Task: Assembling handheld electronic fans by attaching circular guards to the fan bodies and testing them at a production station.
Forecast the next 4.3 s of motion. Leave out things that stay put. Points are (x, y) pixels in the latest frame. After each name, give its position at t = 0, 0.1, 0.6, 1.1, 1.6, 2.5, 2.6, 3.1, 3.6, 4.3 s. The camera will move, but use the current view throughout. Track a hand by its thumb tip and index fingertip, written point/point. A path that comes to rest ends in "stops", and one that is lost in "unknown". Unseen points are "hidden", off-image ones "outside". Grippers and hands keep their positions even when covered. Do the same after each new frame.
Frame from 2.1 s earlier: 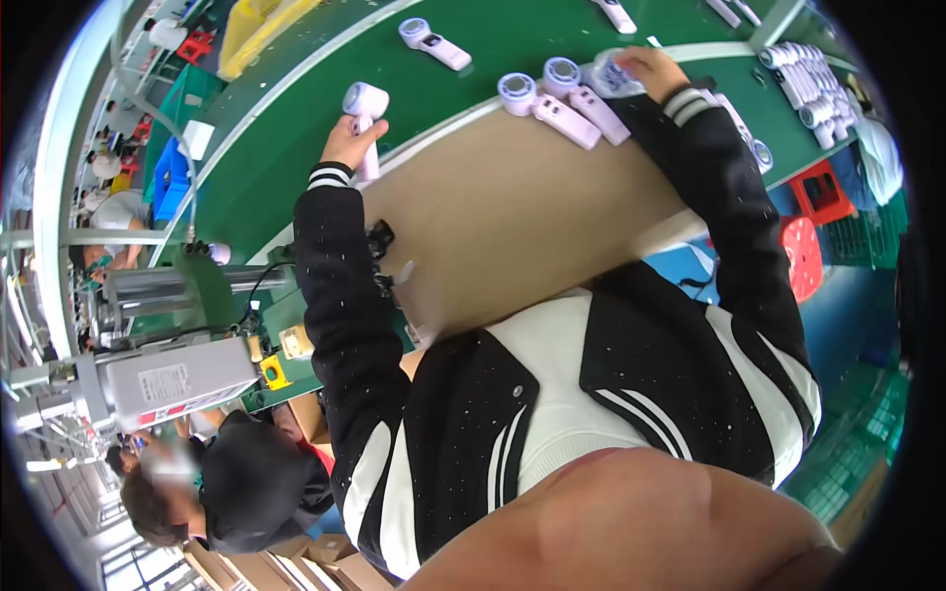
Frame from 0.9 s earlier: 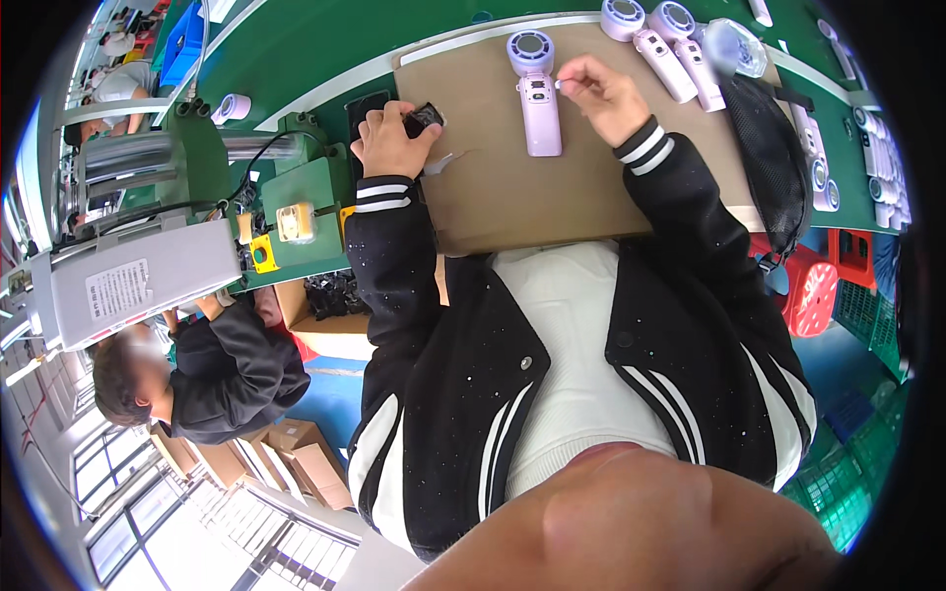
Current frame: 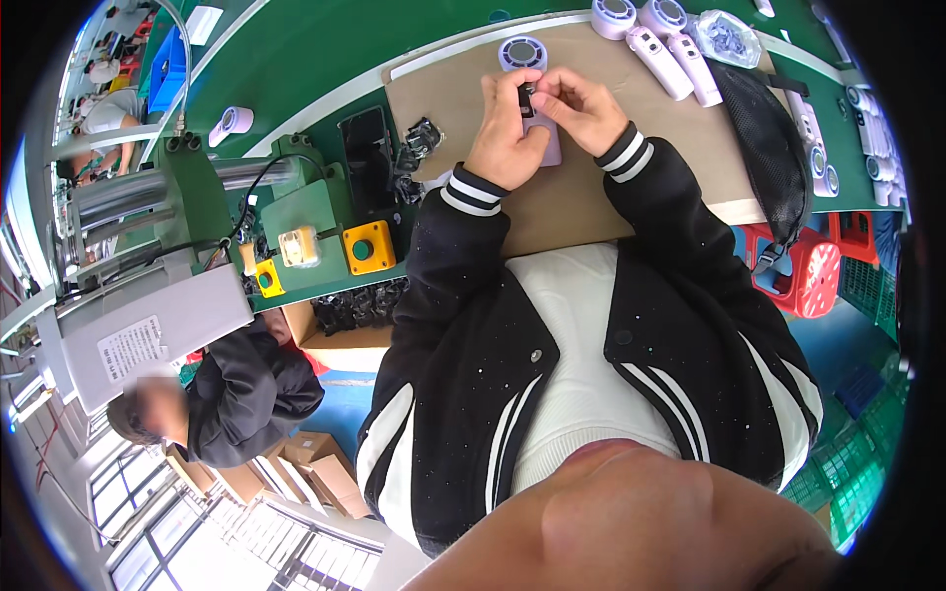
lilac handheld fan: (534, 98) (536, 96) (535, 98) (505, 66) (492, 60) (421, 31) (436, 3) (528, 11) stops
lilac handheld fan: (231, 124) (231, 124) (231, 124) (231, 124) (231, 124) (231, 124) (231, 124) (231, 124) (231, 124) (282, 73)
small black display cover: (526, 99) (530, 98) (535, 85) (527, 62) (500, 31) outside outside outside stops
left hand: (539, 122)/(539, 79) (540, 120)/(543, 77) (539, 98)/(526, 96) (535, 82)/(519, 50) (541, 60)/(525, 41) (523, 37)/(471, 20) (526, 37)/(475, 21) (547, 55)/(507, 21) (447, 21)/outside (322, 57)/(287, 63)
right hand: (540, 104)/(543, 102) (546, 102)/(547, 100) (561, 92)/(563, 81) (559, 67)/(546, 39) (567, 47)/(553, 32) (504, 10)/outside outside outside (706, 12)/(702, 8) (708, 30)/(707, 30)

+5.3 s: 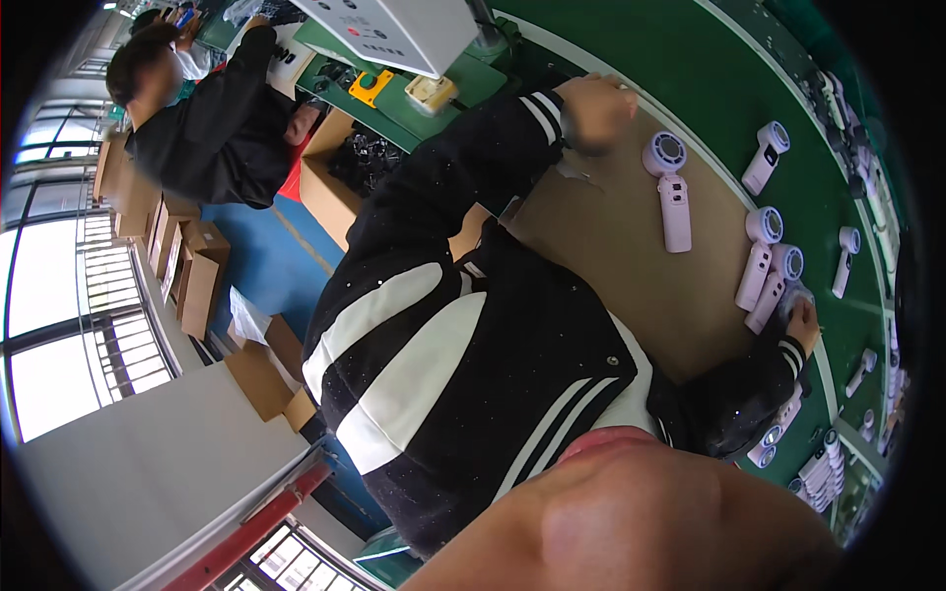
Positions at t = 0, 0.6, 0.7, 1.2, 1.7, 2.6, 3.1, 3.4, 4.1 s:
lilac handheld fan: (671, 189) (671, 189) (671, 189) (671, 189) (671, 189) (659, 181) (660, 186) (655, 179) (655, 179)
small black display cover: hidden (604, 142) (609, 141) (629, 168) (651, 201) (654, 202) (662, 212) (662, 198) (641, 181)
left hand: (611, 130)/(627, 125) (590, 144)/(588, 129) (598, 147)/(593, 135) (631, 131)/(631, 125) (663, 215)/(666, 211) (662, 214)/(663, 209) (658, 209)/(671, 206) (649, 200)/(670, 193) (648, 193)/(651, 184)
right hand: (797, 308)/(800, 301) (815, 317)/(818, 314) (822, 324)/(825, 322) (834, 316)/(841, 315) (723, 222)/(726, 212) (675, 208)/(679, 189) (697, 214)/(694, 199) (707, 220)/(706, 209) (660, 217)/(659, 208)

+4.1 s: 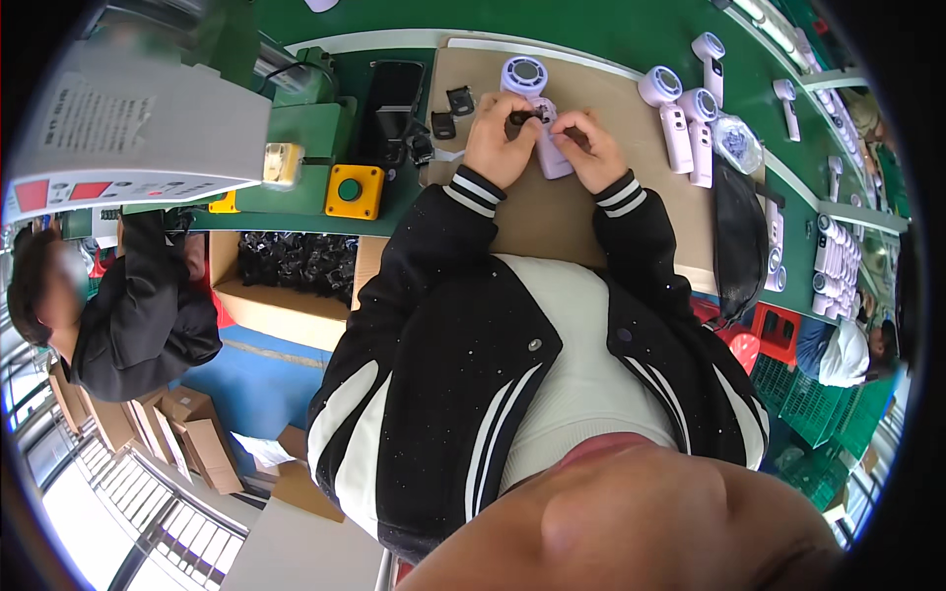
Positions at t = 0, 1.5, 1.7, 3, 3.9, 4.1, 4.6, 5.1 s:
lilac handheld fan: (538, 115) (538, 115) (527, 110) (535, 81) (511, 86) (487, 88) (476, 93) (506, 31)
small black display cover: (522, 120) (532, 91) (553, 87) (541, 75) hidden hidden (488, 93) (515, 26)
left hand: (536, 127)/(533, 116) (531, 128)/(528, 108) (533, 123)/(528, 99) (526, 112)/(514, 86) (535, 102)/(528, 85) (529, 95)/(522, 84) (517, 97)/(504, 73) (557, 148)/(552, 105)
right hand: (560, 140)/(554, 133) (554, 114)/(558, 102) (569, 104)/(572, 96) (550, 109)/(544, 80) (565, 86)/(554, 69) (550, 82)/(543, 66) (540, 125)/(539, 135) (549, 67)/(545, 66)

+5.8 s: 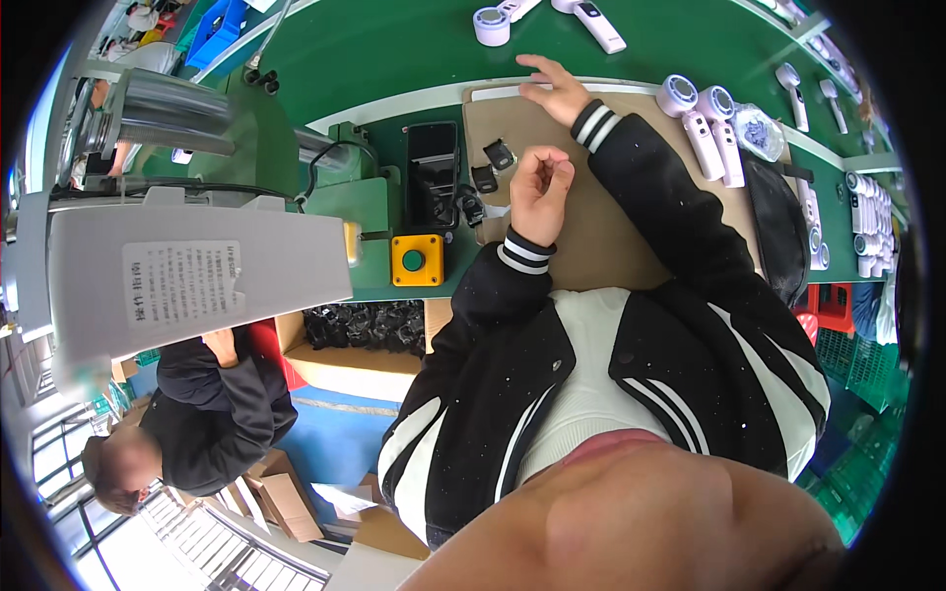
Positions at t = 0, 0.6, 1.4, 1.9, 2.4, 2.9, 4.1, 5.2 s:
lilac handheld fan: (504, 16) (522, 10) (523, 85) (592, 145) (603, 156) (596, 132) (598, 163) (598, 163)
small black display cover: (483, 179) (483, 179) (483, 179) (483, 179) (483, 179) (483, 179) hidden (611, 205)
left hand: (566, 169)/(564, 159) (585, 177)/(586, 162) (548, 153)/(499, 126) (598, 189)/(579, 141) (601, 188)/(583, 140) (599, 169)/(578, 132) (493, 168)/(489, 139) (623, 208)/(634, 200)
right hand: (523, 91)/(518, 59) (504, 40)/(501, 5) (515, 11)/(513, 38) (612, 91)/(585, 121) (632, 98)/(597, 118) (610, 121)/(600, 99) (741, 116)/(737, 104) (742, 121)/(743, 119)

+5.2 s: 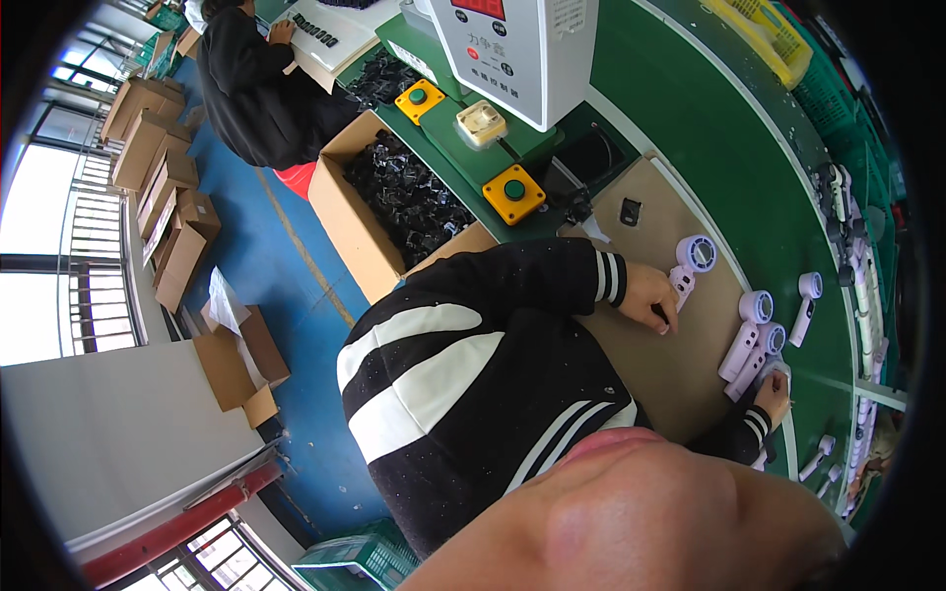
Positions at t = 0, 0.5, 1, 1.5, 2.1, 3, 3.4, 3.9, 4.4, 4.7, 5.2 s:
lilac handheld fan: (683, 276) (683, 276) (683, 276) (683, 276) (683, 276) (683, 276) (683, 276) (683, 276) (684, 272) (690, 267) (705, 265)
small black display cover: (659, 310) (652, 282) (657, 248) (665, 236) (663, 231) (661, 225) (681, 258) (680, 270) (686, 269) (692, 267) (688, 257)
left hand: (658, 325)/(668, 330) (649, 298)/(663, 307) (660, 262)/(664, 254) (666, 243)/(675, 242) (664, 251)/(680, 249) (645, 231)/(659, 208) (666, 251)/(677, 226) (664, 257)/(666, 238) (668, 272)/(670, 255) (668, 271)/(679, 255) (679, 278)/(689, 258)
right hand: (769, 377)/(770, 377) (785, 388)/(785, 389) (762, 310)/(759, 298) (704, 284)/(696, 275) (701, 285)/(705, 274) (669, 274)/(674, 273) (684, 273)/(687, 271) (671, 282)/(669, 286) (676, 285)/(680, 272) (678, 280)/(688, 263) (687, 284)/(699, 269)

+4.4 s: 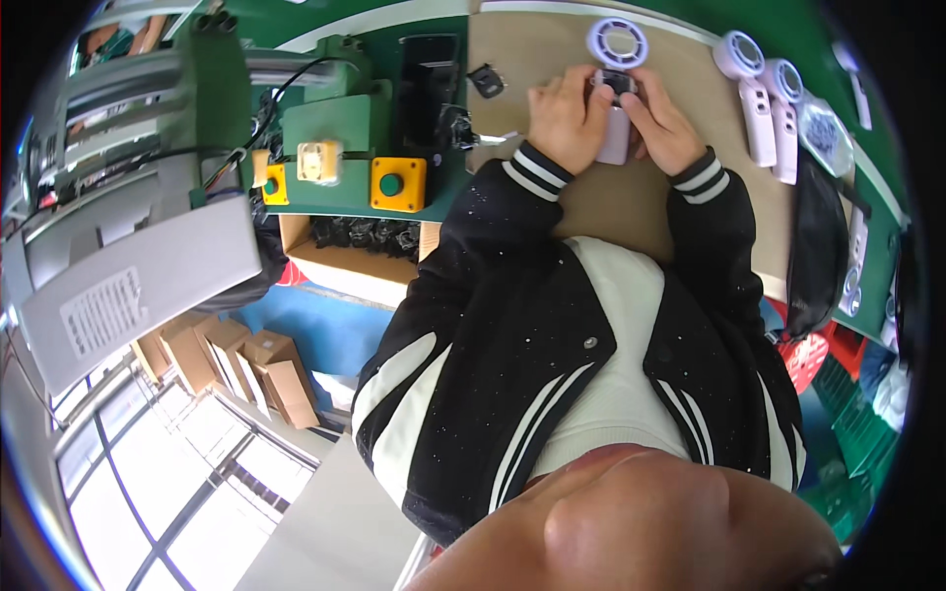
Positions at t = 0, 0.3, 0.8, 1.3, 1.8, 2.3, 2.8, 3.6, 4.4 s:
lilac handheld fan: (615, 90) (612, 83) (620, 74) (574, 62) outside hidden hidden outside outside
lilac handheld fan: (751, 98) (751, 98) (751, 98) (751, 98) (751, 98) (751, 98) (751, 98) (751, 98) (696, 90)
small black display cover: (615, 84) (615, 80) (598, 77) (580, 76) outside hidden hidden outside outside
left hand: (606, 97)/(593, 76) (601, 100)/(597, 72) (615, 103)/(605, 73) (575, 74)/(567, 55) (570, 68)/(553, 39) (613, 116)/(618, 86) (635, 168)/(651, 140) (674, 224)/(708, 207) (680, 165)/(707, 147)
right hand: (626, 101)/(621, 81) (623, 97)/(617, 68) (630, 100)/(628, 72) (599, 106)/(588, 88) (625, 19)/(608, 20) (760, 86)/(748, 50) (819, 128)/(823, 118) (811, 121)/(818, 124) (842, 141)/(842, 142)

